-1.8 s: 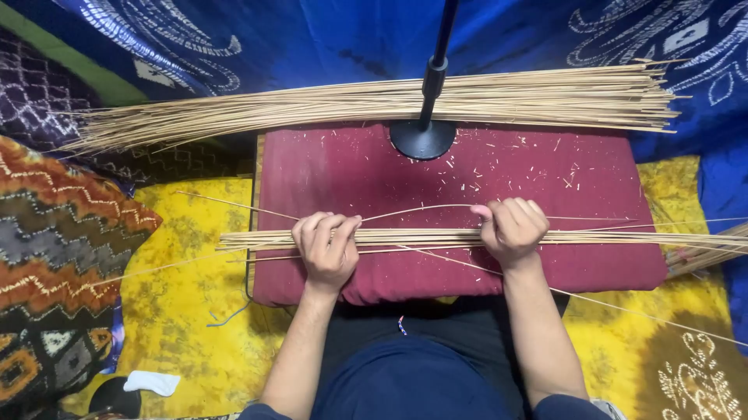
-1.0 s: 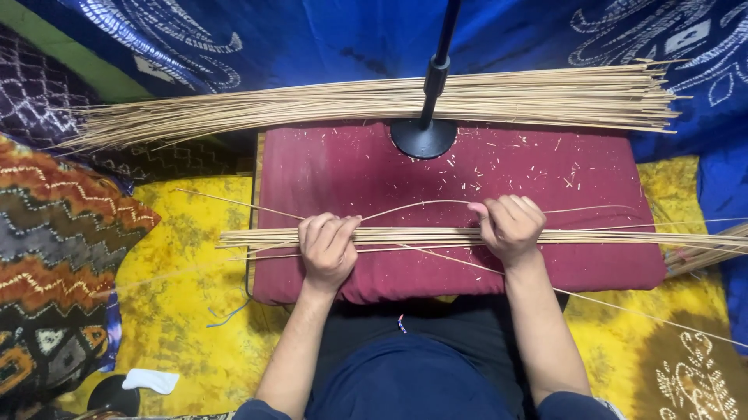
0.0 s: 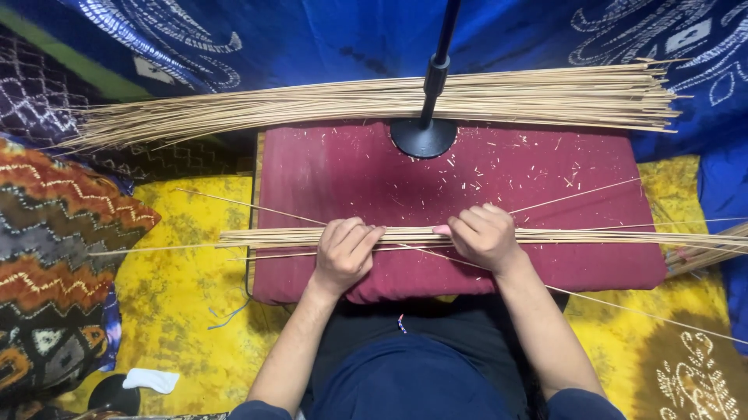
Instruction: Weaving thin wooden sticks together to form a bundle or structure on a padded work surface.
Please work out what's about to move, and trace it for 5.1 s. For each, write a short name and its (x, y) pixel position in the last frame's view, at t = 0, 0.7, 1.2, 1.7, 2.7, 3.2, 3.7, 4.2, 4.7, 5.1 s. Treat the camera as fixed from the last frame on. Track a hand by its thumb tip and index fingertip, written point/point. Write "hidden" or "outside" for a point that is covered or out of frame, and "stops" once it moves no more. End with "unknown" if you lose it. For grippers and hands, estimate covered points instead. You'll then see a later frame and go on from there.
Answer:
long thin wooden stick: (376, 233) (386, 232) (403, 229) (423, 223) (437, 210) (442, 211) (443, 211) stops
left hand: (370, 233)/(386, 229) (385, 232)/(387, 229) (385, 231)/(385, 229) (379, 231)/(380, 228) (368, 227)/(372, 224) stops
right hand: (446, 221)/(454, 224) (445, 219)/(433, 220) (448, 218)/(437, 221) (450, 212)/(447, 219) (472, 203)/(462, 206) (468, 202)/(461, 206) (466, 202)/(458, 206) (469, 201)/(462, 202) (487, 195)/(471, 192) (481, 193)/(470, 193)

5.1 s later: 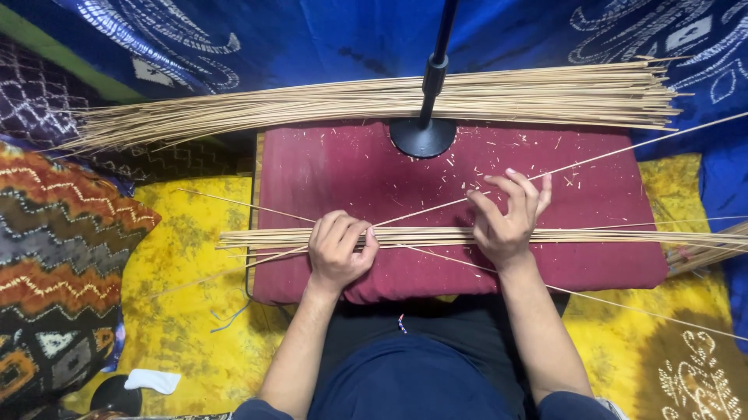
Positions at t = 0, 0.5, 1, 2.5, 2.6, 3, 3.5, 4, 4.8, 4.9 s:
right hand: (481, 192)/(469, 193) (481, 193)/(468, 196) (482, 194)/(470, 195) (454, 213)/(453, 200) (455, 213)/(454, 202) (469, 218)/(472, 209) (490, 213)/(497, 205) (478, 210)/(489, 198) (473, 209)/(475, 210) (472, 207)/(475, 210)

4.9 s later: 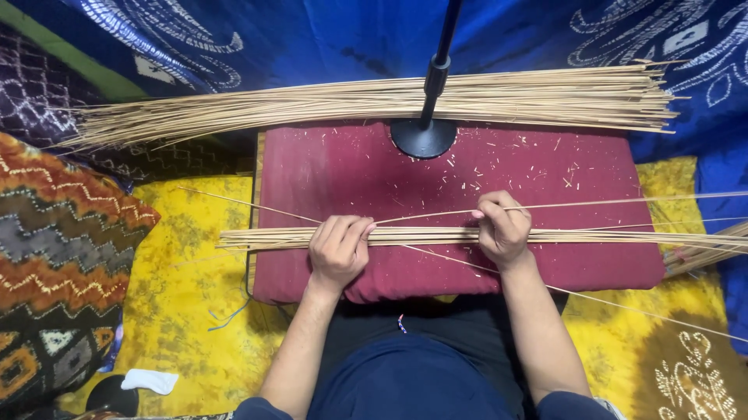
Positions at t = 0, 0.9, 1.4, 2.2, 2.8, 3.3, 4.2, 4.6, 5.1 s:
left hand: (371, 222)/(372, 221) (357, 214)/(362, 214) (354, 213)/(360, 213) (366, 218)/(363, 219) (367, 221)/(361, 222) (375, 225)/(366, 226) stops
right hand: (473, 206)/(476, 209) (500, 203)/(496, 212) (504, 199)/(499, 209) (498, 200)/(494, 212) (493, 206)/(493, 225) (472, 207)/(479, 225) (462, 204)/(471, 215) (461, 201)/(467, 208) (463, 207)/(474, 213)

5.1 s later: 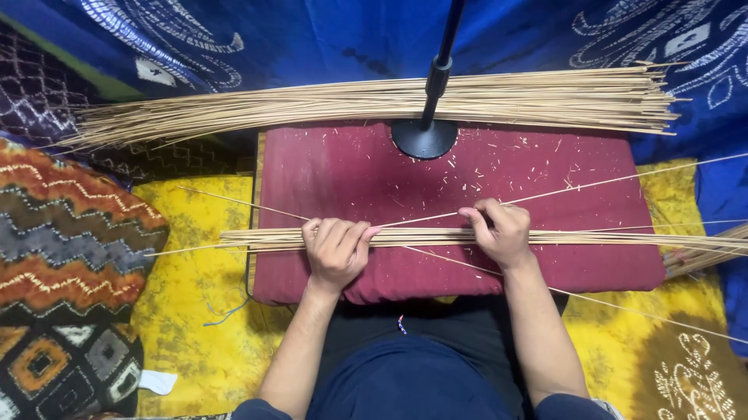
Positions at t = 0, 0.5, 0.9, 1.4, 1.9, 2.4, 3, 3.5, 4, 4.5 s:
left hand: (376, 226)/(370, 225) (376, 226)/(369, 227) (377, 228)/(370, 228) (374, 224)/(367, 225) (368, 223)/(362, 223) (368, 223)/(363, 224) (367, 222)/(361, 224) (362, 219)/(357, 223) (367, 221)/(361, 226) (372, 226)/(366, 229)
right hand: (463, 208)/(474, 214) (462, 214)/(476, 223) (463, 214)/(476, 223) (471, 201)/(494, 199) (506, 185)/(520, 184) (529, 187)/(516, 202) (517, 184)/(502, 199) (508, 187)/(489, 189) (496, 196)/(483, 209) (482, 208)/(485, 229)

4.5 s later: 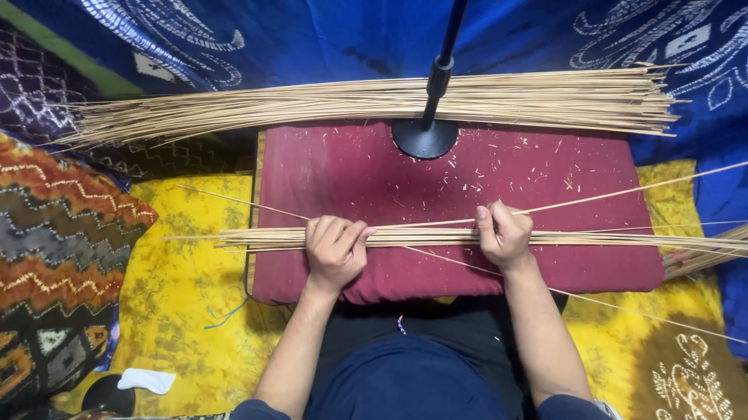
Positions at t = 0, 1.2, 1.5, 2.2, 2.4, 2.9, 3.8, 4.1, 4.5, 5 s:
long thin wooden stick: (451, 222) (440, 212) (435, 212) (438, 224) (440, 224) (445, 216) (450, 219) stops
left hand: (373, 225)/(366, 228) (376, 228)/(376, 226) (380, 226)/(377, 226) (382, 229)/(377, 229) (382, 229)/(379, 229) (381, 230)/(387, 225) (374, 230)/(385, 228) stops
right hand: (482, 208)/(484, 229) (460, 202)/(475, 216) (459, 202)/(472, 209) (454, 220)/(467, 225) (454, 220)/(467, 224) (461, 211)/(475, 218) (457, 216)/(472, 223) stops

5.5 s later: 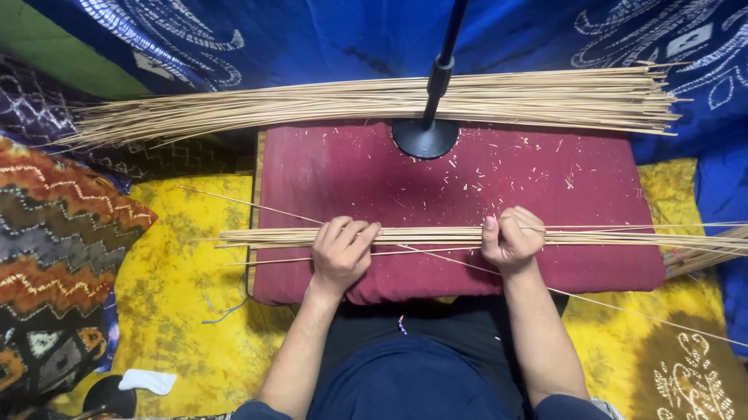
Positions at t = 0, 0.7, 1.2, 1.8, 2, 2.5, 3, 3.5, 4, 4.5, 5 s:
long thin wooden stick: (458, 231) (454, 221) (467, 215) (483, 224) (494, 217) (505, 202) (502, 176) (505, 179) (515, 165) (528, 176) (507, 187)
left hand: (372, 228)/(380, 226) (310, 210)/(315, 209) (308, 215)/(297, 219) (376, 229)/(361, 226) (382, 225)/(370, 226) (385, 216)/(397, 206) (394, 182)/(404, 173) (365, 182)/(383, 175) (300, 146)/(311, 144) (339, 159)/(344, 162) (385, 184)/(398, 184)
right hand: (489, 217)/(496, 238) (519, 219)/(513, 236) (577, 210)/(554, 231) (480, 219)/(483, 229) (459, 221)/(465, 223) (463, 207)/(449, 200) (435, 178)/(422, 169) (459, 176)/(443, 175) (490, 152)/(477, 160) (480, 162)/(470, 167) (447, 185)/(434, 184)

